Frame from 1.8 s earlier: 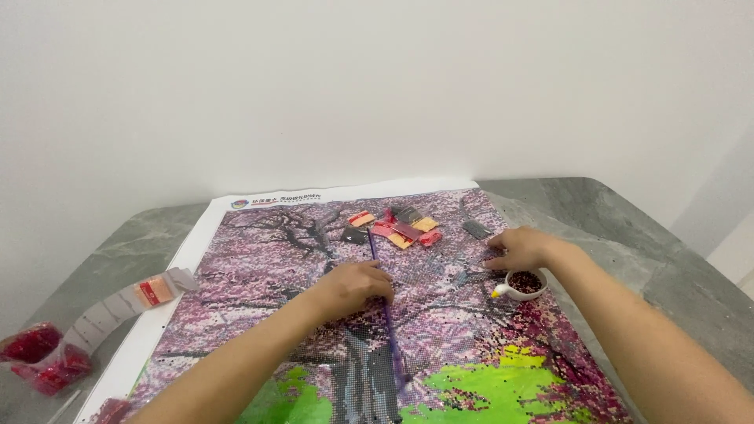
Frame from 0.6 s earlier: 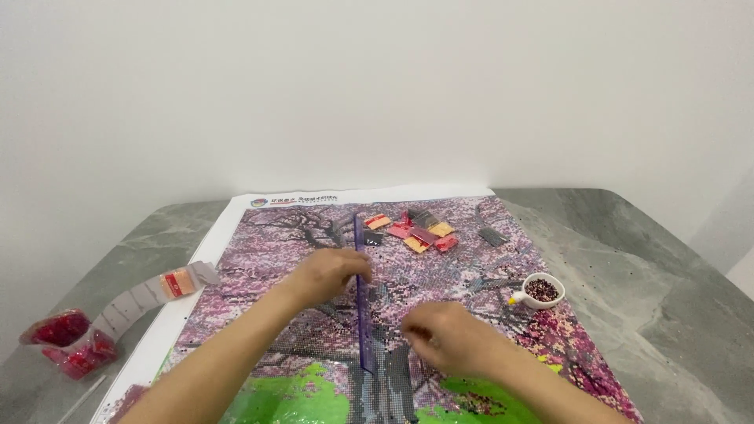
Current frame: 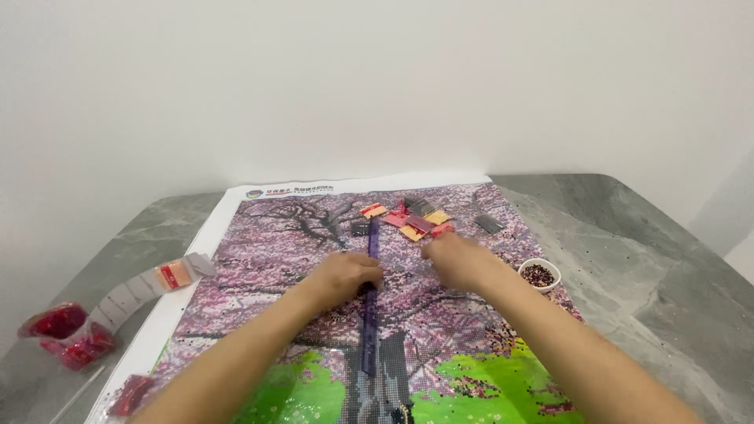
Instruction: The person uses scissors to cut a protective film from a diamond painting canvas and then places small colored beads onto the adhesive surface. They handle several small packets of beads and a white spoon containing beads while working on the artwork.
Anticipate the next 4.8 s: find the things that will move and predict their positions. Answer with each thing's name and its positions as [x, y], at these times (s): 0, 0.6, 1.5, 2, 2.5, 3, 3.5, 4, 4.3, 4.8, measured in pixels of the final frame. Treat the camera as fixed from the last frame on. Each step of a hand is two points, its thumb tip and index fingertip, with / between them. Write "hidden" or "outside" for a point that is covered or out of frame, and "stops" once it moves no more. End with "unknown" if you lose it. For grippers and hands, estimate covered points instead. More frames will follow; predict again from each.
purple transparent ruler: [371, 294] [329, 287] [264, 329] [309, 346] [257, 323] [288, 356] [265, 292] [312, 276] [293, 294] [308, 286]
left hand: [373, 274]/[376, 284] [327, 272]/[328, 284] [263, 344]/[273, 314] [309, 348]/[334, 325] [262, 329]/[274, 294] [283, 364]/[269, 317] [264, 303]/[281, 289] [303, 274]/[320, 270] [278, 292]/[296, 292] [299, 283]/[314, 284]

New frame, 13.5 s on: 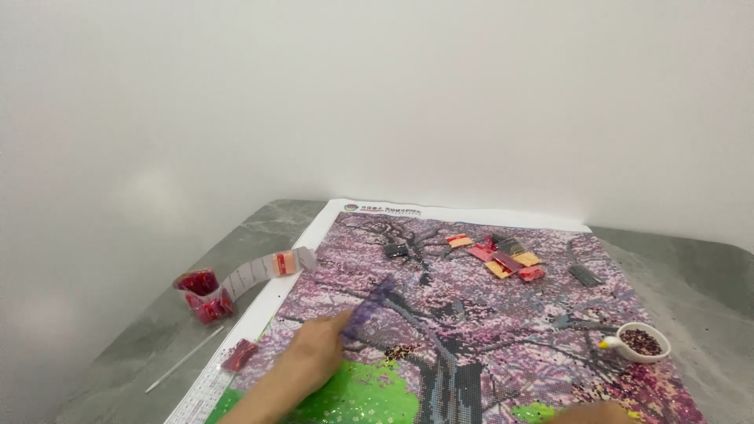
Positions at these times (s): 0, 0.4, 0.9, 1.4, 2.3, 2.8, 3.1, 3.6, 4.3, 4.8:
purple transparent ruler: [339, 342] [352, 326] stops
coiled strip of bead packets: [233, 284] [233, 284] [246, 273] [255, 257] [263, 251] [256, 260] [279, 244] [270, 245] stops
gray bead packet: [584, 276] [585, 275] [585, 275] [585, 275] [584, 275] [577, 275] [577, 275] [555, 268] [519, 245] [521, 256]
black bead packet: [396, 250] [396, 250] [396, 250] [396, 250] [396, 250] [396, 250] [396, 250] [396, 250] [472, 260] [459, 263]
left hand: [336, 341]/[354, 314] [284, 259]/[242, 246] [245, 280]/[237, 269] [245, 255]/[222, 240] [239, 253]/[233, 241] [290, 228]/[248, 235] [275, 240]/[279, 221] [394, 231]/[374, 227] [479, 219]/[473, 229] [288, 313]/[273, 305]

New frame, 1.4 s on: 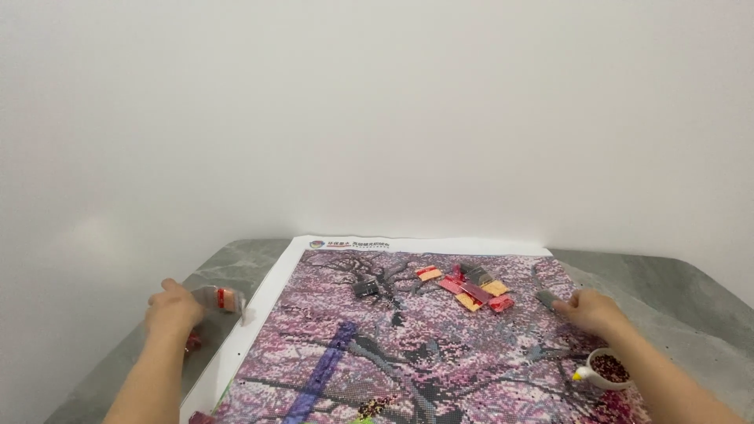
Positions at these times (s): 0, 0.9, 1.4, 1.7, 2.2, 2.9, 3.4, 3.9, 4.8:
coiled strip of bead packets: [207, 310] [217, 302] [209, 314] [236, 292] [224, 294] stops
gray bead packet: [548, 299] [547, 300] [540, 299] [540, 299] [519, 294] [483, 274] [485, 285] stops
black bead packet: [366, 289] [366, 289] [366, 289] [366, 289] [366, 289] [439, 294] [426, 298] stops
dark red bead packet: [200, 419] [200, 419] [200, 419] [200, 419] [200, 419] [200, 419] [200, 419] [192, 409] [360, 300]
pile of orange and pink bead packets: [468, 287] [468, 287] [468, 287] [468, 287] [468, 287] [461, 288] [451, 289] stops
left hand: [197, 308]/[170, 293] [190, 307]/[183, 293] [247, 274]/[200, 284] [231, 287]/[235, 265] [359, 270]/[338, 266] [442, 254]/[438, 262] [245, 374]/[229, 365] [206, 420]/[176, 403] [365, 313]/[363, 315]
right hand: [552, 302]/[572, 318] [545, 301]/[560, 317] [538, 309]/[562, 324] [538, 313]/[558, 327] [514, 296]/[525, 308] [486, 275]/[492, 291] [540, 293]/[548, 308] [520, 318]/[523, 321] [604, 320]/[606, 306]

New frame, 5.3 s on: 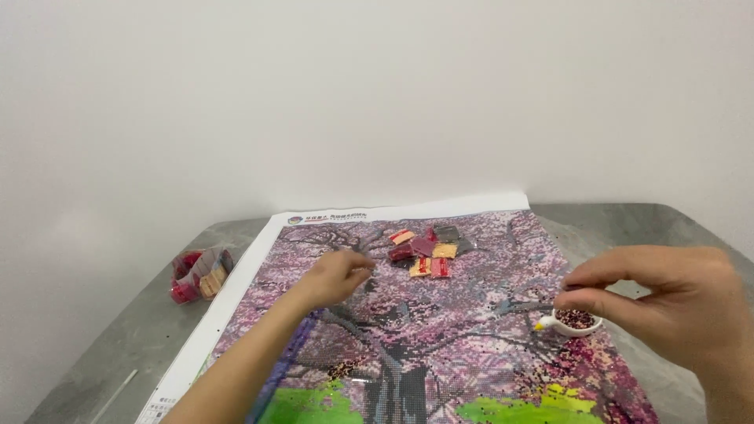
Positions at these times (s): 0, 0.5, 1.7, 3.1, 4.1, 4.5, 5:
purple transparent ruler: [283, 363] [283, 363] [161, 400] [242, 377] [312, 369] [299, 301] [352, 323]
left hand: [370, 274]/[377, 268] [361, 390]/[377, 363] [164, 420]/[166, 384] [233, 403]/[241, 347] [306, 392]/[315, 344] [301, 316]/[307, 297] [338, 322]/[349, 316]
right hand: [561, 297]/[571, 280] [507, 348]/[503, 328] [542, 335]/[527, 307] outside outside/[480, 419] [550, 393]/[534, 363] [546, 381]/[533, 351]

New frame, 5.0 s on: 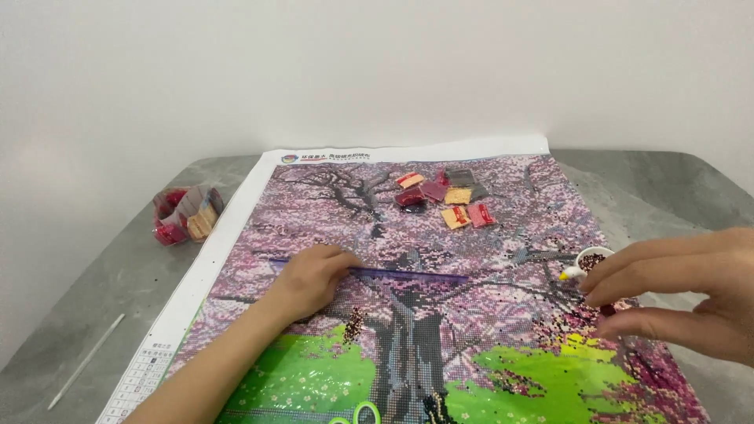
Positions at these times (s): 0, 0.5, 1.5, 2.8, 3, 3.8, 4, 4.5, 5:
purple transparent ruler: [363, 271] [374, 261] [378, 279] [412, 289] [409, 291] [405, 302] [387, 292] [401, 297] [336, 268]
left hand: [346, 269]/[357, 264] [359, 261]/[366, 258] [368, 246]/[377, 256] [414, 267]/[408, 273] [414, 269]/[399, 275] [410, 293]/[409, 290] [396, 278]/[400, 277] [413, 275]/[407, 278] [314, 269]/[336, 269]
right hand: [603, 339]/[588, 307] [606, 348]/[595, 316] [624, 360]/[609, 323] [631, 364]/[612, 328] [630, 362]/[613, 327] [627, 366]/[610, 332] [629, 368]/[609, 330] [619, 374]/[601, 335] [606, 388]/[590, 349]

